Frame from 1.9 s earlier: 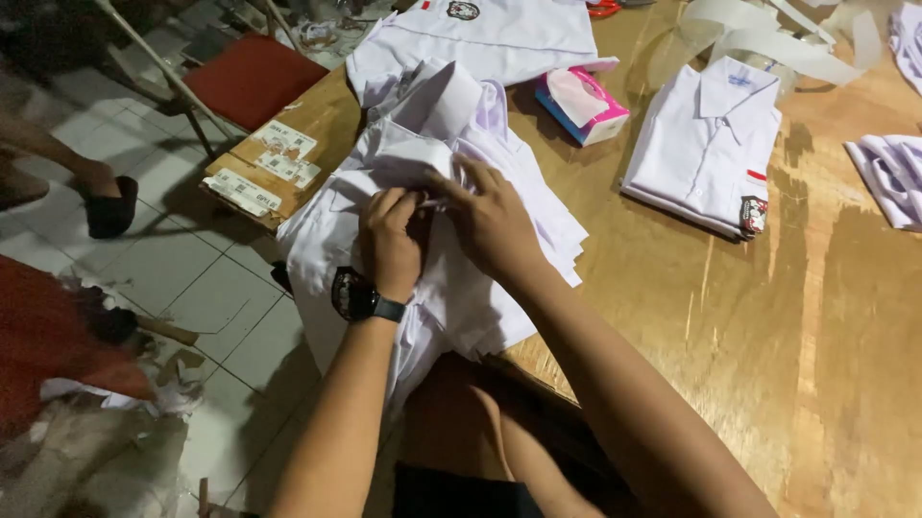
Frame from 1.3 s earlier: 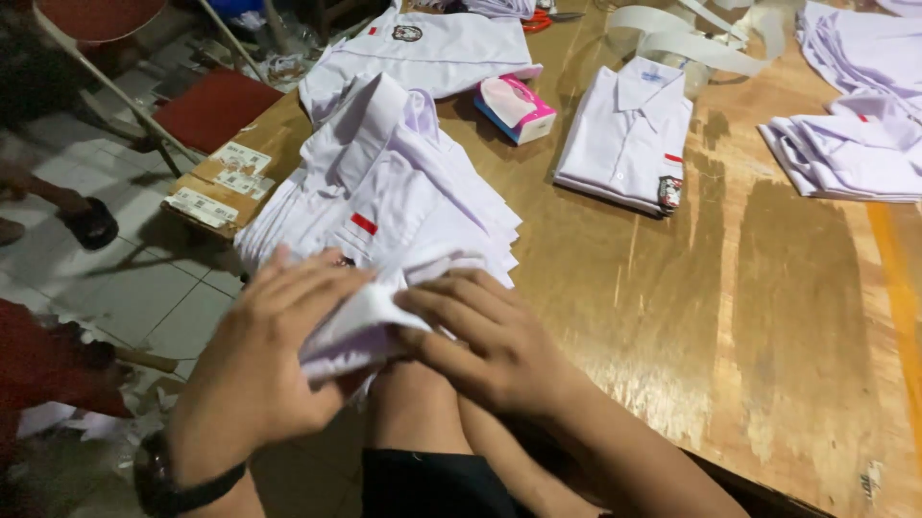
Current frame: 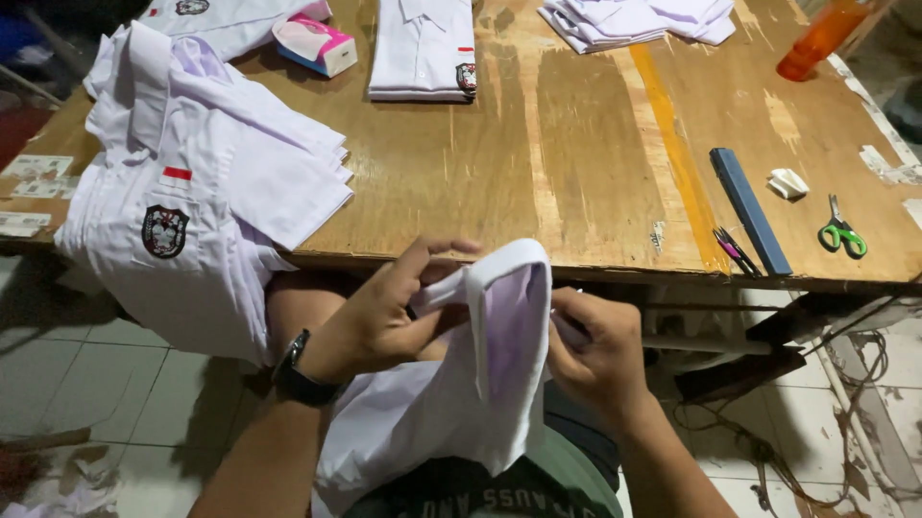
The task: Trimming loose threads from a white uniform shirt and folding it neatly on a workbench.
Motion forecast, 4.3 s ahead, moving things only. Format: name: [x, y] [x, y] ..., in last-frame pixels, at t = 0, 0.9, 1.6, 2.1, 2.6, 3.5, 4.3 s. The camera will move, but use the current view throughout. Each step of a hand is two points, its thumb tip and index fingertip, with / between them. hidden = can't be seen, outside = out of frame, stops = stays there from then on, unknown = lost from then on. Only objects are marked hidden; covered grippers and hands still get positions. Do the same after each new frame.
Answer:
white short-sleeved uniform shirt: [454, 388] [533, 259] [485, 225] [499, 195] [485, 184] stops
left hand: [460, 317]/[479, 256] [368, 194]/[369, 192] [467, 88]/[453, 89] [456, 118]/[462, 116] [446, 122]/[451, 129] [469, 128]/[461, 126] [498, 144]/[501, 113]
right hand: [536, 312]/[528, 309] [745, 180]/[765, 195] [554, 96]/[560, 81] [543, 133]/[543, 134] [541, 130]/[557, 143] [533, 148]/[533, 133] [522, 135]/[526, 119]

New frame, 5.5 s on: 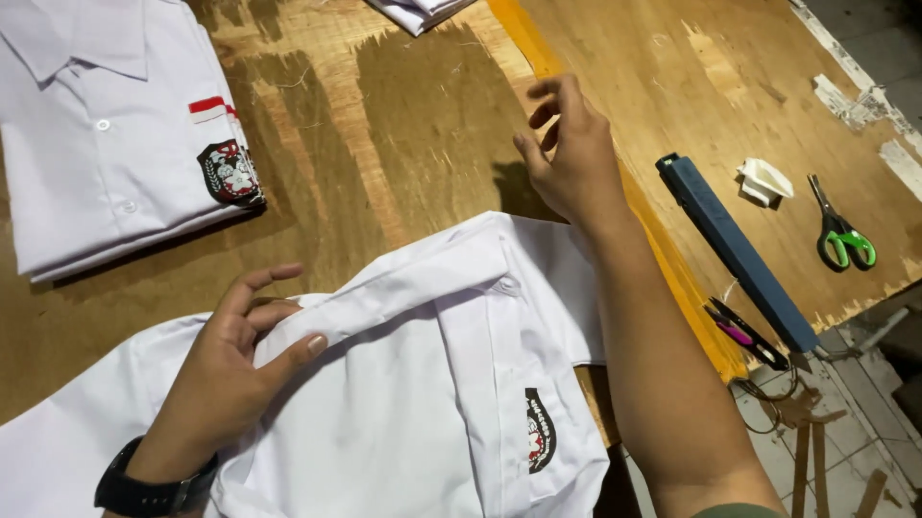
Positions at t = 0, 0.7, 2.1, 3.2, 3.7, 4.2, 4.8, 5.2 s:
white short-sleeved uniform shirt: [389, 410] [357, 423] [361, 444] [371, 442] [367, 442] [363, 433] [357, 431] [337, 452]
left hand: [323, 343]/[301, 270] [202, 324]/[141, 293] [322, 335]/[288, 280] [327, 344]/[274, 272] [377, 407]/[356, 327] [304, 357]/[306, 321] [186, 282]/[178, 308] [166, 273]/[182, 302]
right hand: [513, 138]/[531, 102] [414, 228]/[442, 220] [387, 322]/[387, 296] [407, 180]/[433, 194] [466, 287]/[466, 274] outside [379, 227]/[349, 174] [265, 369]/[237, 356]

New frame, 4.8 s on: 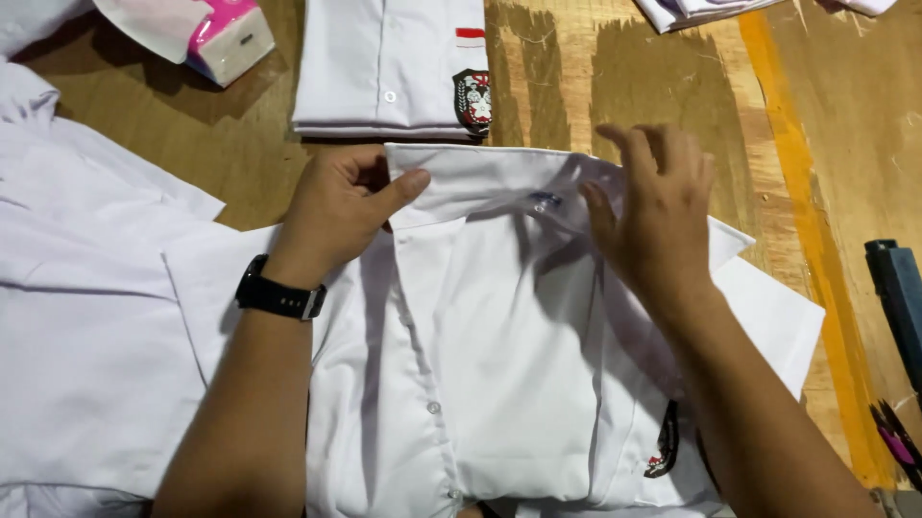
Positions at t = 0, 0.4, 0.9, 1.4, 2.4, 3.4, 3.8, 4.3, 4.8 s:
white short-sleeved uniform shirt: [504, 360] [493, 368] [489, 373] [507, 356] [525, 348] [522, 350] [533, 354] [528, 362] [527, 362]
left hand: [421, 174]/[402, 193] [422, 158]/[419, 188] [433, 165]/[415, 209] [431, 170]/[408, 216] [441, 176]/[378, 212] [404, 161]/[403, 195] [412, 161]/[396, 138] [438, 217]/[435, 192] [428, 192]/[426, 201]
right hand: [589, 192]/[603, 132] [469, 272]/[457, 250] [432, 240]/[424, 229] [552, 166]/[567, 141] [755, 108]/[794, 82] [656, 234]/[666, 220] [698, 213]/[709, 186] [671, 267]/[679, 215] [686, 239]/[685, 257]

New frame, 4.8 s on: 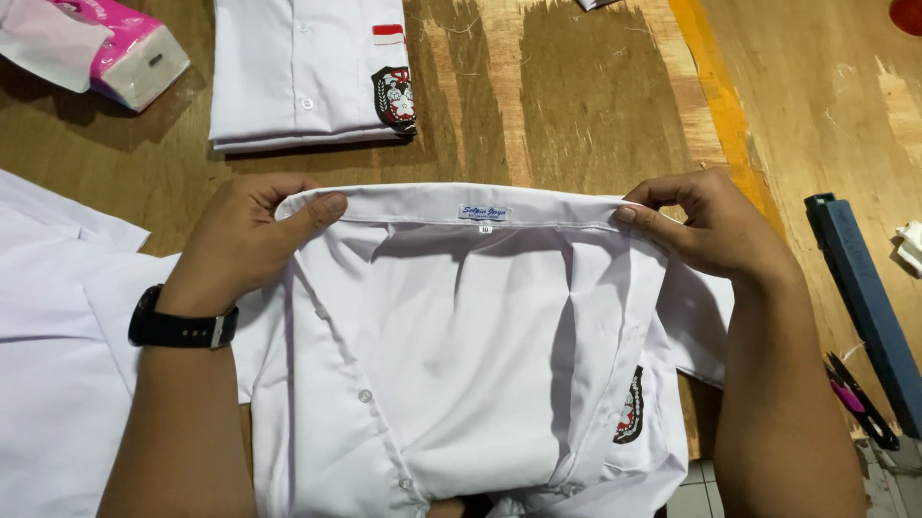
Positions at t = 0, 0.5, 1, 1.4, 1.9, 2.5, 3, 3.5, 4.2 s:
white short-sleeved uniform shirt: [468, 360] [468, 358] [475, 354] [487, 368] [486, 367] [485, 370] [479, 370] [472, 374] [467, 378]
left hand: [342, 199]/[347, 208] [342, 196]/[337, 219] [334, 197]/[312, 152] [573, 290]/[575, 245] [558, 286]/[556, 274] [538, 253]/[532, 208] [532, 242]/[513, 179] [540, 263]/[521, 188] [535, 262]/[514, 179]
right hand: [618, 217]/[621, 235] [617, 215]/[617, 230] [608, 225]/[616, 250] [587, 249]/[588, 275] [576, 257]/[573, 279] [569, 259]/[570, 279] [571, 254]/[558, 263] [547, 270]/[532, 239] [692, 118]/[675, 173]

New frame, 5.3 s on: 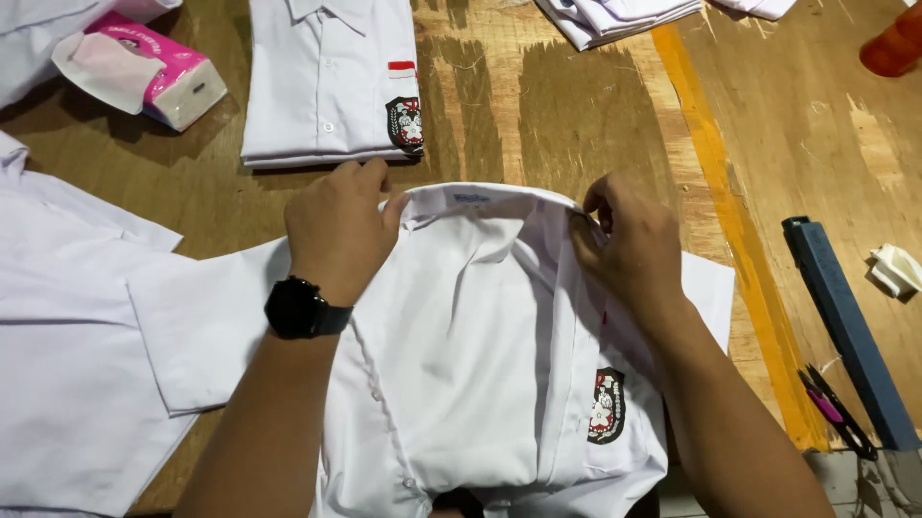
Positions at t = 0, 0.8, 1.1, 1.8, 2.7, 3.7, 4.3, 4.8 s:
white short-sleeved uniform shirt: [468, 353] [459, 354] [450, 364] [435, 353] [446, 366] [452, 415] [466, 389] [465, 418]
left hand: [403, 204]/[380, 192] [327, 229]/[320, 212] [314, 225]/[305, 228] [287, 210]/[285, 214] [293, 212]/[287, 212] outside/[247, 503] outside outside
right hand: [577, 218]/[589, 210] [556, 220]/[562, 185] [421, 301]/[391, 250] [431, 271]/[425, 187] [435, 287]/[443, 238] outside/[461, 460] outside outside

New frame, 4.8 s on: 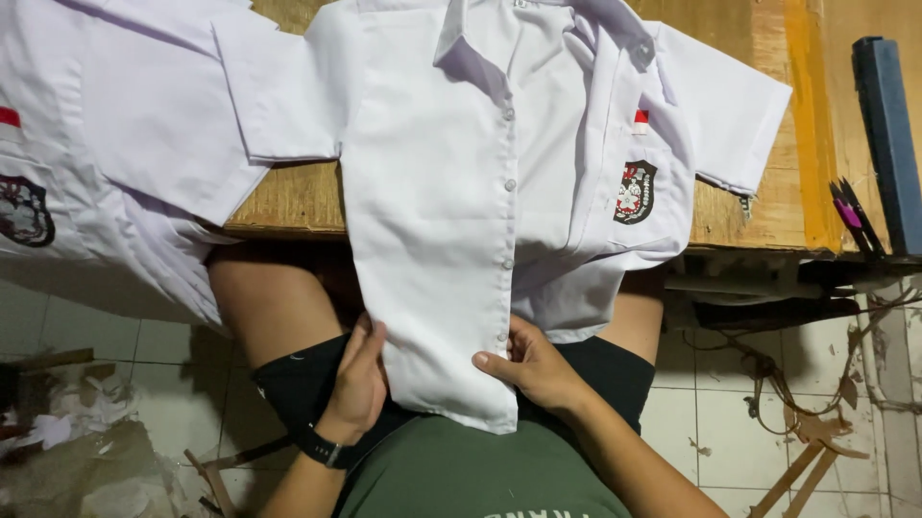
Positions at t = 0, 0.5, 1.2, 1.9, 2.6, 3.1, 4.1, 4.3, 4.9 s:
white short-sleeved uniform shirt: [511, 180] [508, 174] [506, 173] [503, 175] [485, 127] [476, 112] hidden hidden [539, 136]
left hand: [380, 324]/[386, 293] [398, 292]/[381, 285] [356, 253]/[375, 258] [337, 244]/[325, 246] [257, 82]/[261, 77] [265, 114]/[244, 86] unknown
right hand: [475, 359]/[466, 326] [479, 307]/[472, 294] [498, 305]/[488, 282] [496, 301]/[504, 275] [422, 161]/[413, 130] [317, 97]/[311, 85] [869, 125]/[839, 149] [854, 197]/[919, 190] [668, 173]/[679, 153]

